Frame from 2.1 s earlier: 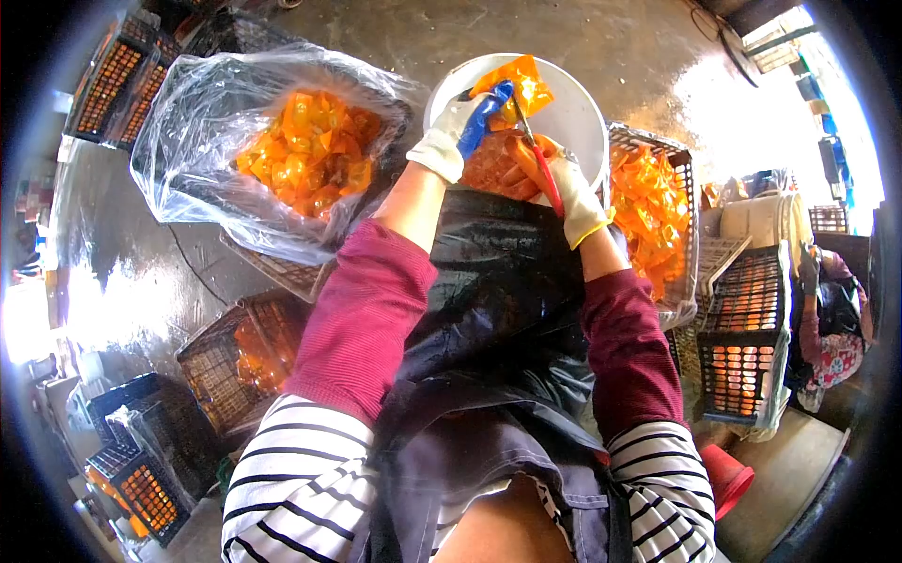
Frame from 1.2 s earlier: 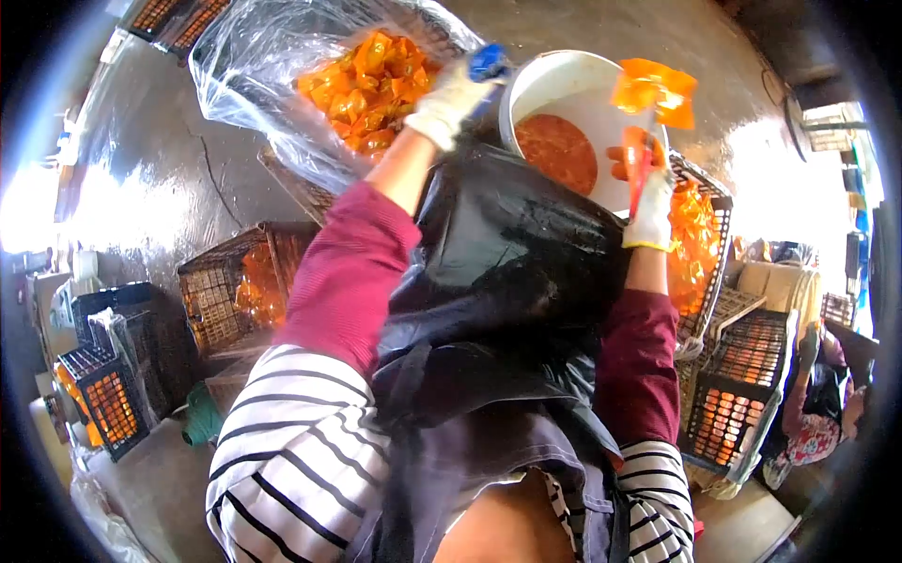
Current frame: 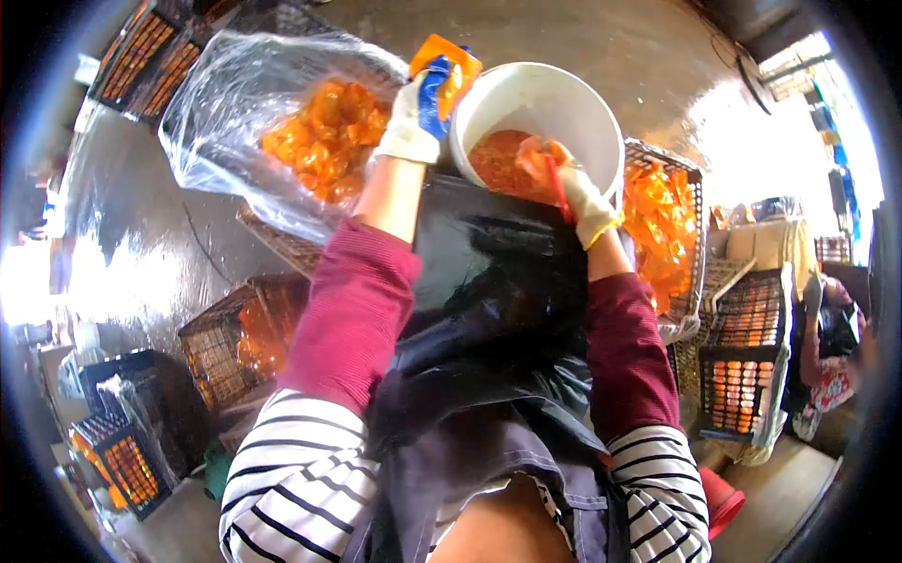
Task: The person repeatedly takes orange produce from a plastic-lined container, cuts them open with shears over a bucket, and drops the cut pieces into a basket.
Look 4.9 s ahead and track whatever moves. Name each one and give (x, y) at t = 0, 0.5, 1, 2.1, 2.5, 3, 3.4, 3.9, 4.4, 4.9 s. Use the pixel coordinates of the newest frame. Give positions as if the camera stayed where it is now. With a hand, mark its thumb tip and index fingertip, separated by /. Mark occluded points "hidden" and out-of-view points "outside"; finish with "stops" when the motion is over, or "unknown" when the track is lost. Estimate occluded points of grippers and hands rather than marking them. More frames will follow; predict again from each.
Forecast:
red-handled scissors: (554, 177) (544, 159) (546, 154) (549, 152) (616, 159) (612, 147) (597, 156) (559, 177) (549, 157) (551, 145)
orange plastic packet: (447, 72) (512, 102) (513, 97) (527, 101) (665, 116) hidden hidden hidden hidden hidden
orange plastic packet: hidden hidden hidden hidden hidden hidden (350, 156) (470, 72) (521, 97) (533, 99)
left hand: (445, 62)/(451, 57) (504, 83)/(512, 79) (512, 114)/(506, 112) (507, 108)/(510, 90) (409, 104)/(392, 92) (372, 136)/(358, 127) (345, 146)/(347, 140) (458, 60)/(460, 66) (500, 75)/(514, 77) (522, 107)/(519, 100)
right hand: (526, 158)/(528, 145) (534, 159)/(531, 149) (533, 153)/(537, 143) (547, 156)/(546, 145) (639, 140)/(615, 135) (639, 125)/(597, 103) (619, 123)/(583, 113) (535, 154)/(529, 144) (539, 156)/(534, 151) (540, 154)/(547, 145)

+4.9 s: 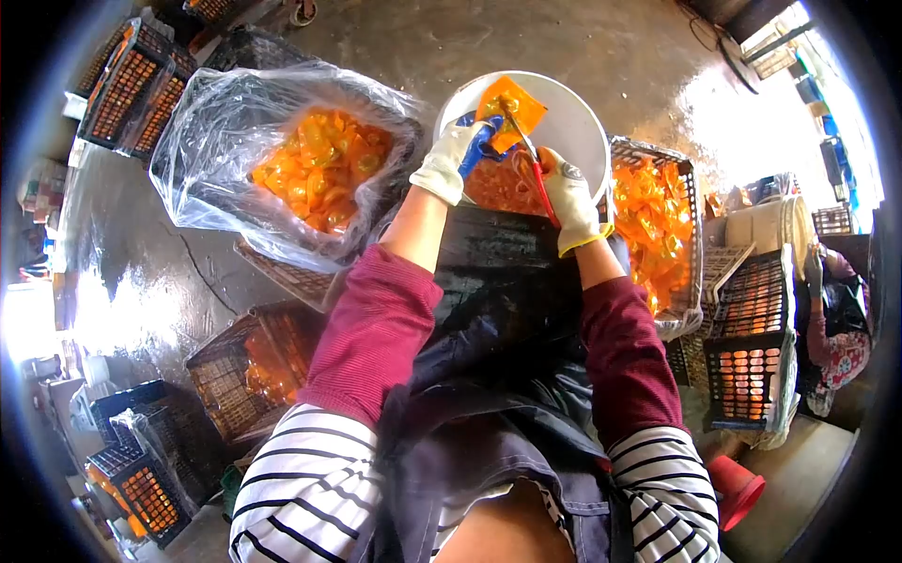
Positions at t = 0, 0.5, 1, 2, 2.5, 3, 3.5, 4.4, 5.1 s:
red-handled scissors: (533, 155) (529, 165) (532, 158) (557, 161) (616, 165) (577, 152) (547, 184) (532, 162) (527, 161)
orange plastic packet: (510, 110) (517, 126) (515, 119) (533, 111) hidden hidden hidden hidden hidden
orange plastic packet: hidden hidden hidden hidden hidden (340, 174) (413, 96) (502, 111) (506, 116)
left hand: (500, 120)/(497, 112) (489, 131)/(476, 121) (494, 104)/(499, 102) (511, 128)/(499, 111) (339, 179)/(330, 169) (336, 157)/(343, 160) (394, 79)/(405, 67) (508, 122)/(499, 97) (510, 127)/(504, 122)
right hand: (522, 166)/(529, 155) (519, 164)/(526, 159) (518, 166)/(514, 159) (549, 154)/(557, 149) (647, 147)/(601, 126) (600, 124)/(562, 113) (527, 159)/(518, 150) (519, 156)/(518, 149) (515, 159)/(519, 143)

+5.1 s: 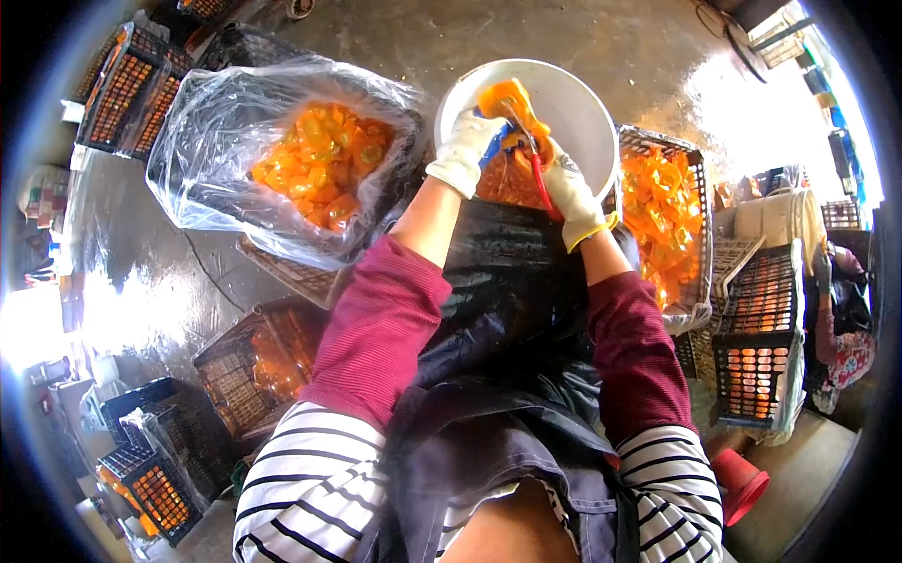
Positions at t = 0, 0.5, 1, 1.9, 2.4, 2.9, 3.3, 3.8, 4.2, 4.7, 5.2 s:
red-handled scissors: (533, 153) (536, 154) (546, 154) (552, 152) (625, 169) (589, 159) (558, 173) (532, 156) stops
orange plastic packet: (510, 107) (519, 117) (532, 111) (533, 104) hidden hidden hidden hidden hidden hidden hidden
orange plastic packet: hidden hidden hidden hidden hidden (342, 189) (395, 93) (504, 102) (523, 99) (513, 112) (519, 109)
left hand: (514, 118)/(508, 113) (503, 125)/(494, 113) (512, 104)/(503, 92) (523, 117)/(507, 94) (348, 186)/(335, 184) (358, 185)/(354, 191) (389, 84)/(401, 85) (484, 83)/(489, 85) (504, 120)/(499, 112) (479, 110)/(474, 103) (494, 102)/(489, 84)
right hand: (519, 152)/(524, 135) (526, 156)/(535, 141) (529, 152)/(525, 151) (555, 144)/(559, 132) (651, 147)/(611, 128) (605, 125)/(570, 115) (543, 145)/(527, 141) (520, 160)/(516, 155) (524, 150)/(527, 144) (522, 162)/(526, 153) (523, 159)/(525, 150)

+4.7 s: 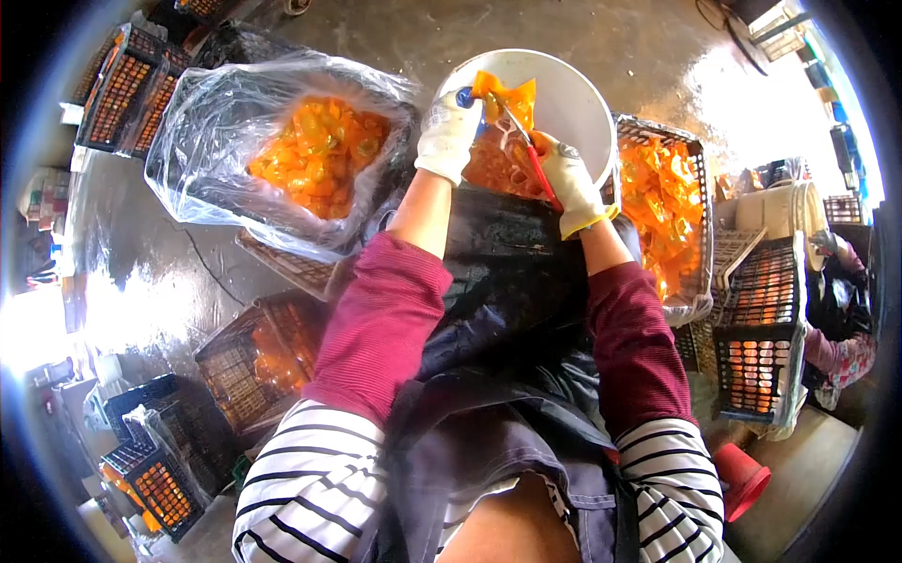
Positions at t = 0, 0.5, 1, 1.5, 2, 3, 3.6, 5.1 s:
red-handled scissors: (530, 146) (531, 142) (543, 140) (607, 142) (598, 135) (529, 167) (538, 140) (536, 141)
orange plastic packet: (507, 101) (513, 99) (516, 88) (633, 80) hidden hidden hidden hidden
orange plastic packet: hidden hidden hidden hidden hidden (406, 95) (495, 89) (510, 97)
left hand: (473, 100)/(468, 93) (488, 91)/(483, 74) (503, 101)/(497, 77) (432, 99)/(429, 86) (337, 172)/(318, 156) (390, 73)/(388, 71) (458, 59)/(480, 62) (504, 95)/(501, 79)
right hand: (516, 150)/(520, 142) (517, 148)/(520, 139) (541, 140)/(544, 122) (611, 122)/(591, 111) (621, 98)/(585, 85) (503, 157)/(500, 145) (525, 145)/(529, 137) (521, 143)/(518, 133)

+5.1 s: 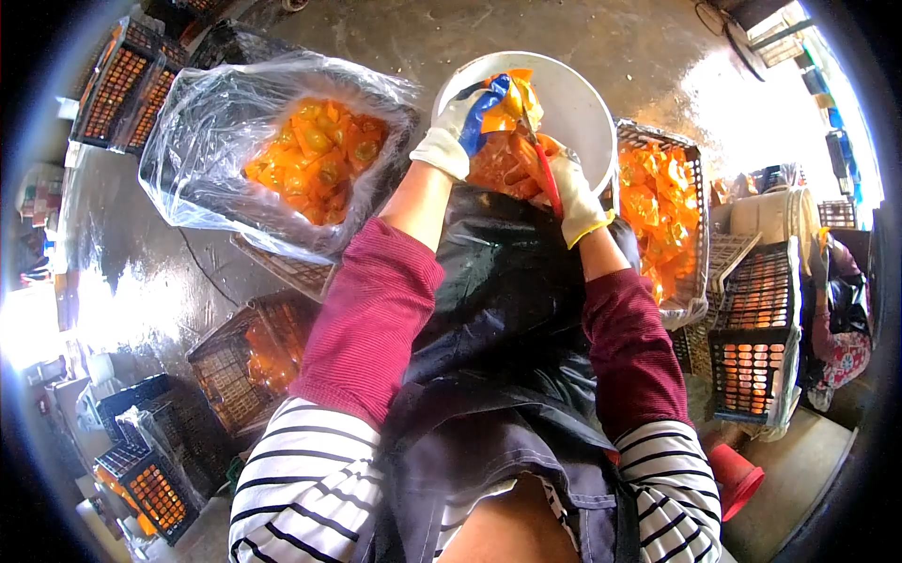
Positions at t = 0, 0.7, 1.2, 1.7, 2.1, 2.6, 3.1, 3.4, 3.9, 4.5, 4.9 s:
red-handled scissors: (537, 146) (537, 147) (532, 142) (539, 148) (544, 148) (635, 169) (581, 130) (564, 138) (532, 163) (525, 157) (524, 157)
orange plastic packet: (513, 101) (514, 103) (521, 105) (527, 104) (525, 102) (680, 176) hidden hidden hidden hidden hidden
orange plastic packet: hidden hidden hidden hidden hidden hidden hidden (319, 135) (394, 89) (483, 105) (474, 114)
left hand: (508, 100)/(503, 82) (500, 98)/(498, 89) (504, 88)/(505, 90) (504, 92)/(502, 87) (520, 124)/(506, 98) (323, 128)/(326, 137) (339, 125)/(311, 124) (331, 129)/(334, 134) (391, 76)/(399, 77) (477, 77)/(475, 75) (456, 92)/(457, 77)
right hand: (523, 148)/(519, 138) (532, 148)/(535, 140) (516, 142)/(515, 143) (536, 143)/(538, 131) (545, 143)/(550, 135) (669, 151)/(639, 132) (608, 102)/(576, 83) (583, 101)/(546, 92) (514, 148)/(509, 134) (510, 165)/(508, 157) (506, 164)/(506, 154)

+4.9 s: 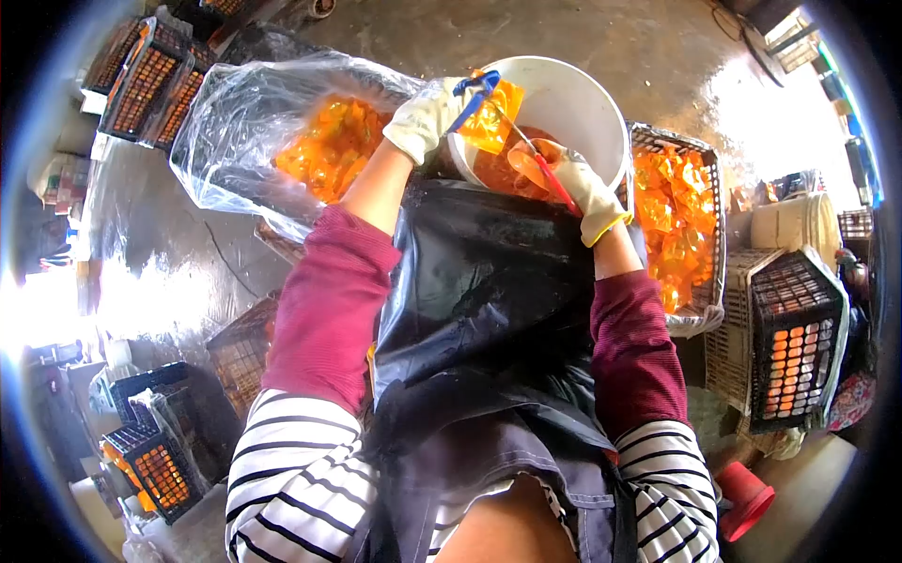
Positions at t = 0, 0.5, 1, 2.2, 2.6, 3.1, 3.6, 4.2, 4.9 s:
red-handled scissors: (536, 153) (548, 141) (538, 144) (551, 147) (596, 144) (609, 147) (571, 146) (538, 161) (543, 151)
orange plastic packet: (489, 114) (523, 99) (516, 109) (519, 96) (595, 75) hidden hidden hidden hidden
orange plastic packet: hidden hidden hidden hidden hidden hidden (345, 142) (486, 113) (504, 95)
left hand: (472, 93)/(473, 79) (504, 112)/(504, 99) (485, 105)/(480, 109) (523, 112)/(517, 101) (490, 108)/(482, 97) (370, 178)/(362, 162) (348, 127)/(353, 131) (478, 86)/(487, 93) (489, 107)/(484, 97)
right hand: (518, 160)/(519, 152) (537, 142)/(543, 135) (525, 152)/(527, 150) (541, 149)/(544, 135) (581, 120)/(574, 121) (637, 116)/(599, 103) (568, 121)/(548, 116) (516, 167)/(511, 153) (534, 143)/(517, 160)

